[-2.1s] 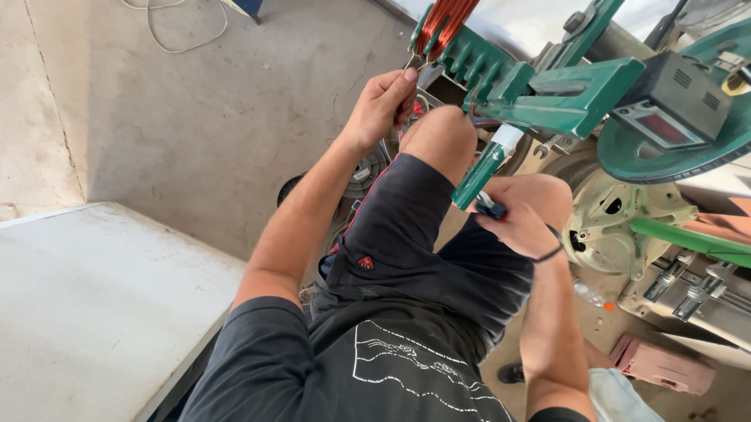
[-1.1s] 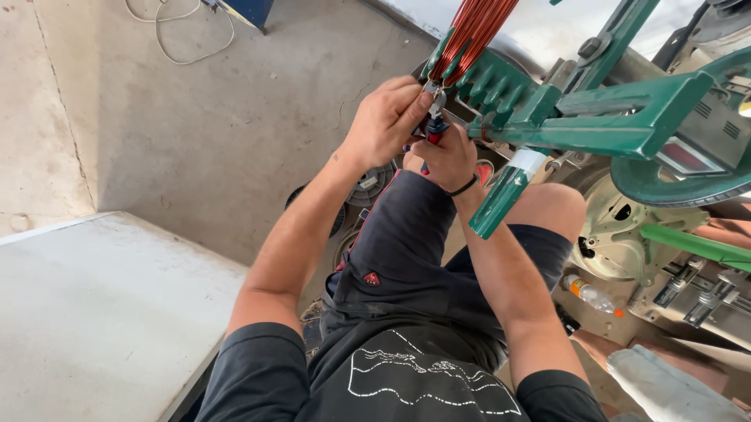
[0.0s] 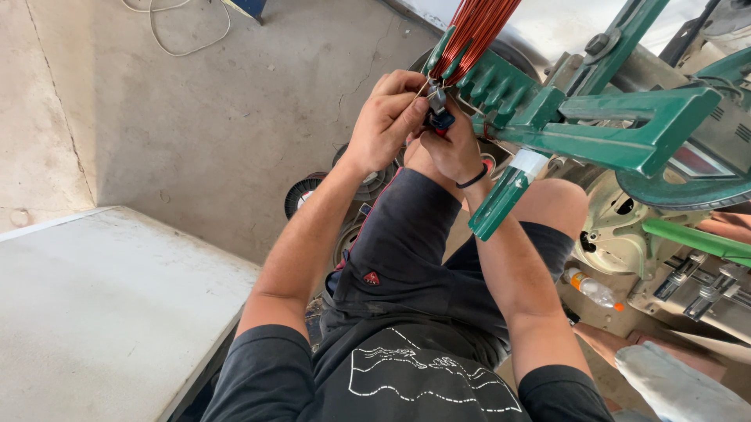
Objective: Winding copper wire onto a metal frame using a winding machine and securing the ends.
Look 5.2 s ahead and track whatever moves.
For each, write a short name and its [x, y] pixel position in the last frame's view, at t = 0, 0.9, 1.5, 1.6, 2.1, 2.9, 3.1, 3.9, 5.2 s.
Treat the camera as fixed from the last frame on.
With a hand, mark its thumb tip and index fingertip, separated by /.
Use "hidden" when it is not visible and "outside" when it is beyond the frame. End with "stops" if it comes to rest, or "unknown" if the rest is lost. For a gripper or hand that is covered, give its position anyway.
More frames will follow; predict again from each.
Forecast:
red and blue cutting pliers: [438, 114] [437, 107] [424, 98] [425, 99] [404, 138] [536, 325] [553, 329] [579, 316] hidden
green metal winding frame: [555, 111] [555, 111] [555, 111] [555, 111] [555, 111] [555, 111] [555, 111] [555, 111] [606, 34]
short pale tie wire: [424, 88] [422, 81] [412, 80] [411, 82] [366, 106] hidden hidden hidden hidden
left hand: [421, 100]/[417, 134] [422, 96]/[402, 124] [401, 88]/[397, 124] [401, 89]/[396, 125] [360, 119]/[366, 143] [574, 142]/[565, 129] [609, 149]/[582, 136] [561, 280]/[569, 277] [489, 187]/[491, 174]
right hand: [424, 130]/[419, 116] [425, 115]/[421, 112] [404, 110]/[409, 94] [410, 112]/[408, 97] [392, 159]/[383, 133] [530, 319]/[544, 313] [553, 326]/[562, 318] [571, 312]/[581, 304] [570, 212]/[575, 208]

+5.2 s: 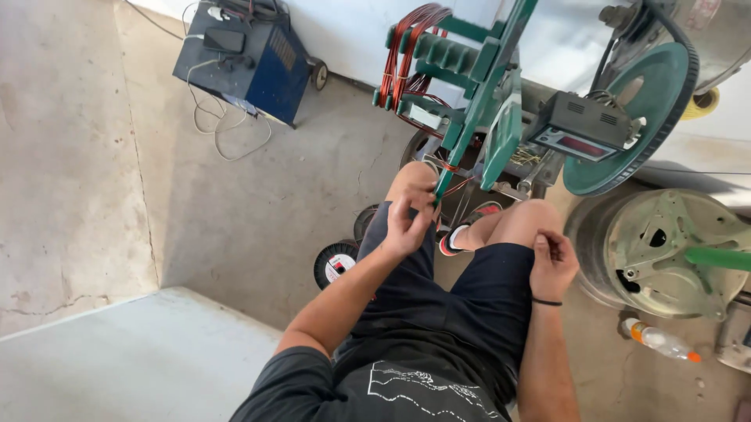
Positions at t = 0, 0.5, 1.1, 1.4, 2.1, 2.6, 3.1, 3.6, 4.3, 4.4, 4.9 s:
copper wire coil with loose ends: [405, 59] [404, 68] [398, 72] [396, 70] [391, 88] [382, 85] [381, 87] [388, 82] [380, 77] [377, 76] [363, 83]
left hand: [432, 207]/[431, 197] [458, 183]/[434, 166] [472, 206]/[466, 213] [446, 220]/[446, 224] [412, 147]/[417, 139] [404, 144]/[416, 160] [407, 144]/[417, 163] [402, 153]/[407, 168] [411, 164]/[410, 151] [411, 162]/[415, 164] [396, 197]/[406, 203]
right hand: [538, 233]/[542, 229] [526, 232]/[530, 227] [481, 185]/[476, 188] [453, 168]/[444, 160] [434, 173]/[429, 173] [454, 174]/[459, 168] [423, 193]/[434, 165] [432, 207]/[455, 196] [413, 216]/[407, 216] [403, 222]/[397, 221] [403, 194]/[401, 184]

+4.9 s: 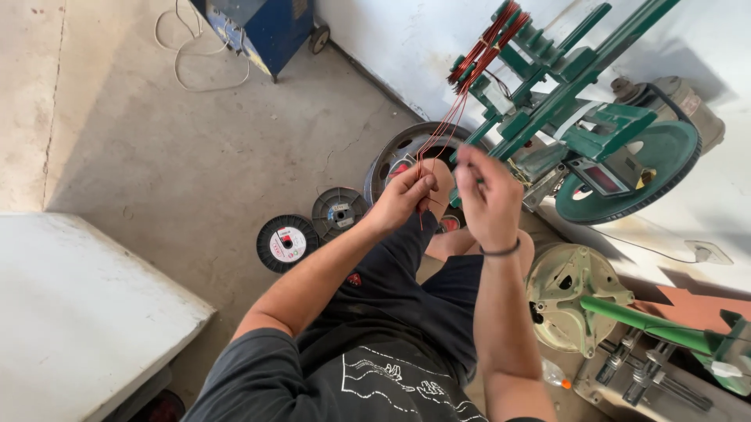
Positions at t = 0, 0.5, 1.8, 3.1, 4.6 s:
green metal winding frame: [554, 100] [540, 113] [536, 140] stops
copper wire coil with loose ends: [487, 49] [481, 62] [472, 84] [471, 92] [466, 105]
left hand: [431, 177]/[437, 186] [415, 197]/[424, 196] [400, 202]/[401, 195] [400, 241]/[393, 240] [446, 132]/[453, 138]
right hand: [464, 173]/[459, 164] [451, 163]/[449, 151] [440, 136]/[424, 138] [423, 179]/[410, 179] [415, 253]/[400, 256]

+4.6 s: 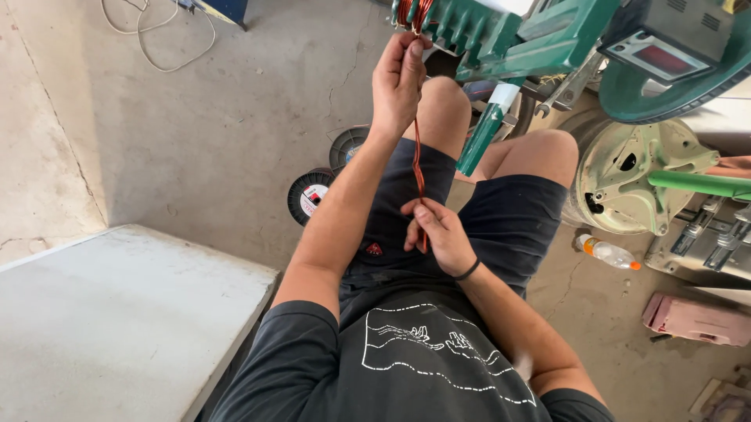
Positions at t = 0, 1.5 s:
copper wire coil with loose ends: [414, 14] outside
left hand: [417, 47]/[430, 50] [410, 115]/[459, 51]
right hand: [418, 206]/[404, 212] [335, 51]/[332, 55]

